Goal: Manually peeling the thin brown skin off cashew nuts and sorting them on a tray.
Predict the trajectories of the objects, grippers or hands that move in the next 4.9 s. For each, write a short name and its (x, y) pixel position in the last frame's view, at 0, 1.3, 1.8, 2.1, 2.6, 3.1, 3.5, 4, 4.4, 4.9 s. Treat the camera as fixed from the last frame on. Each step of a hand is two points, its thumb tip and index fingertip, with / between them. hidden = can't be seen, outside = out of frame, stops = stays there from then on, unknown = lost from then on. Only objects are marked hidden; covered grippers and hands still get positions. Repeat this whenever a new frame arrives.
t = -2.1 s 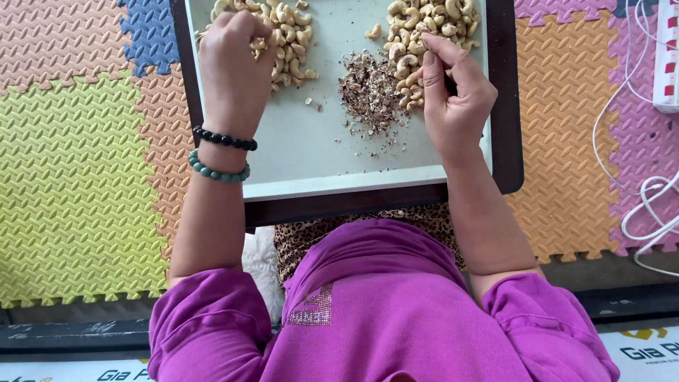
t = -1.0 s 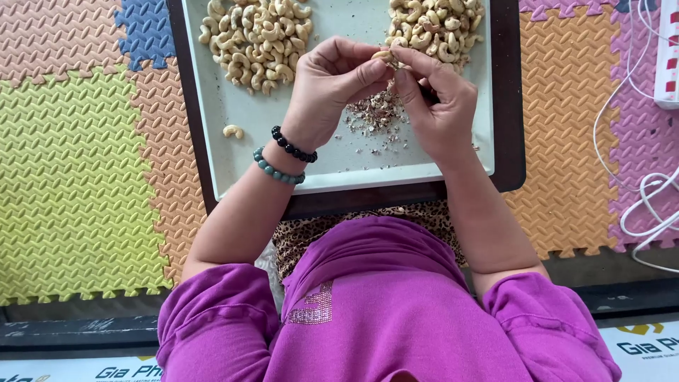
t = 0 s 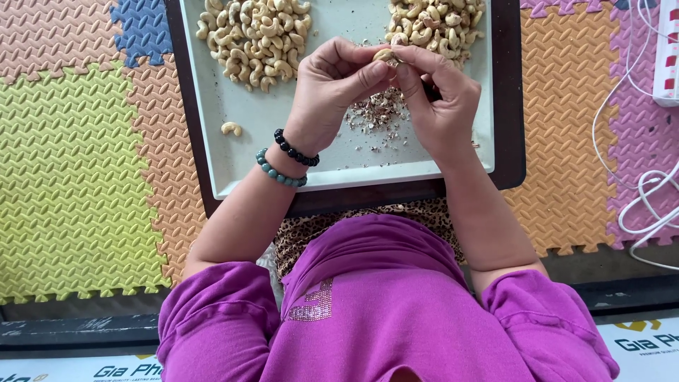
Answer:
left hand: (377, 71)/(373, 60) (372, 60)/(380, 40) (374, 66)/(381, 48) (372, 63)/(378, 42) (376, 66)/(380, 39) (380, 69)/(382, 35) (382, 73)/(383, 43) (374, 63)/(378, 47) (373, 60)/(377, 50) (364, 50)/(373, 57)
right hand: (395, 70)/(396, 50) (389, 77)/(384, 55) (388, 81)/(383, 61) (390, 74)/(387, 58) (391, 71)/(393, 43) (391, 70)/(398, 43) stops

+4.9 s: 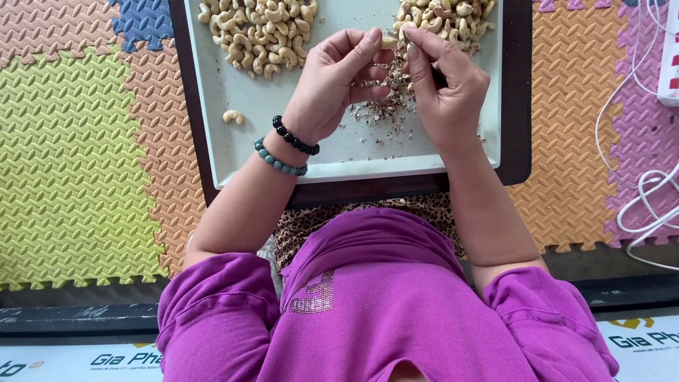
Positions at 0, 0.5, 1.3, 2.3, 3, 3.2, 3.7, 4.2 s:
small black-handled peeling knife: (438, 76) (426, 81) (430, 80) (461, 73) (474, 71) (467, 71) (435, 80) (429, 79)
left hand: (371, 39)/(379, 47) (369, 42)/(372, 54) (368, 40)/(377, 56) (310, 38)/(310, 1) outside outside (386, 65)/(396, 33) (379, 62)/(389, 34)
right hand: (408, 51)/(408, 31) (392, 63)/(394, 41) (396, 54)/(395, 36) (437, 43)/(441, 26) (454, 42)/(458, 24) (436, 42)/(448, 18) (401, 60)/(405, 33) (399, 59)/(399, 36)

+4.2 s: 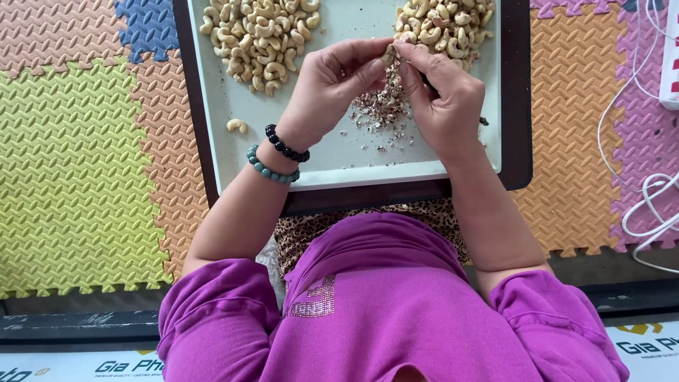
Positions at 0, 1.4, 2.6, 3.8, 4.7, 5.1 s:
cashew nut: (389, 55) (383, 64) (385, 69) (387, 56) (388, 54) (391, 63)
left hand: (381, 70)/(390, 42) (371, 66)/(385, 55) (373, 74)/(385, 65) (380, 77)/(386, 45) (382, 71)/(389, 40) (383, 80)/(393, 49)

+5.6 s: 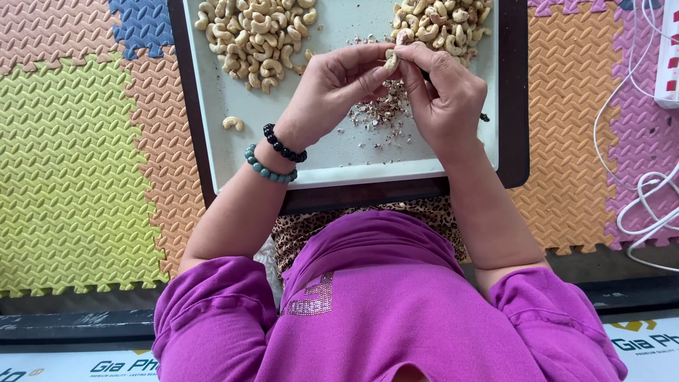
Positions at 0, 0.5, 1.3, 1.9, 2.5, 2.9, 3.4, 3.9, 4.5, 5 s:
left hand: (382, 76)/(393, 47) (381, 73)/(392, 47) (383, 75)/(391, 46) (384, 81)/(389, 57) (372, 64)/(383, 65) (370, 62)/(383, 54) (379, 73)/(383, 53) (377, 66)/(387, 54) (386, 71)/(381, 47) (384, 71)/(381, 46)
right hand: (402, 60)/(401, 47) (401, 63)/(400, 49) (399, 68)/(403, 49) (395, 71)/(398, 55) (393, 72)/(388, 56) (403, 67)/(398, 49) (396, 69)/(399, 48) (399, 65)/(400, 46) (393, 71)/(402, 41) (392, 67)/(399, 45)

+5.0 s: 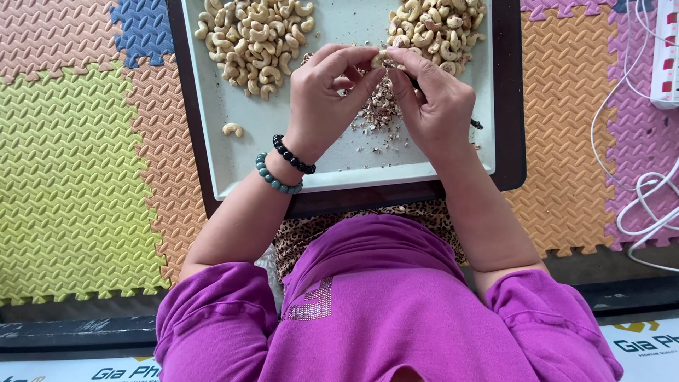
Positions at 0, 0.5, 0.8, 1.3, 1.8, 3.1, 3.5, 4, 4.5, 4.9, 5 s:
left hand: (381, 76)/(377, 52) (380, 76)/(378, 56) (378, 70)/(374, 53) (368, 61)/(371, 48) (369, 64)/(373, 58) (375, 76)/(371, 62) (369, 62)/(369, 51) (370, 66)/(378, 45) (371, 67)/(379, 50) (370, 66)/(377, 46) (367, 63)/(373, 43)
right hand: (388, 72)/(394, 50) (390, 71)/(386, 54) (404, 65)/(404, 44) (395, 70)/(396, 48) (399, 68)/(399, 52) (389, 72)/(392, 48) (396, 65)/(392, 45) (385, 78)/(387, 59) (387, 74)/(383, 60) (396, 74)/(396, 50) (398, 71)/(402, 44)

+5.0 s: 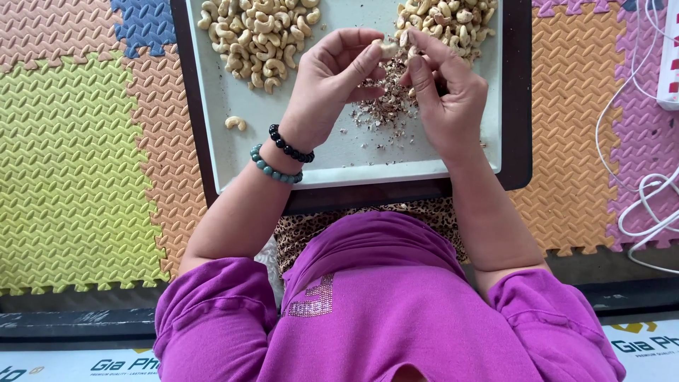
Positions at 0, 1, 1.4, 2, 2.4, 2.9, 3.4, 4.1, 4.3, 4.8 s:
small black-handled peeling knife: (440, 83) (473, 73) (465, 75) (458, 77) (435, 87) (430, 88) (427, 87) (435, 81) (430, 84) (429, 83)
cashew nut: hidden hidden hidden (399, 36) (389, 41) stops
left hand: (374, 56)/(380, 35) (306, 17)/(299, 22) (377, 32)/(390, 23) (393, 43)/(400, 25) (382, 52)/(390, 26) (387, 58)/(395, 35) (385, 65)/(394, 38) (381, 55)/(390, 28) (386, 62)/(390, 26) (390, 67)/(393, 30)
right hand: (405, 65)/(410, 37) (445, 48)/(451, 28) (439, 50)/(447, 29) (429, 47)/(434, 26) (401, 69)/(400, 46) (397, 73)/(396, 51) (399, 69)/(397, 52) (404, 59)/(407, 36) (397, 67)/(398, 46) (391, 71)/(403, 40)

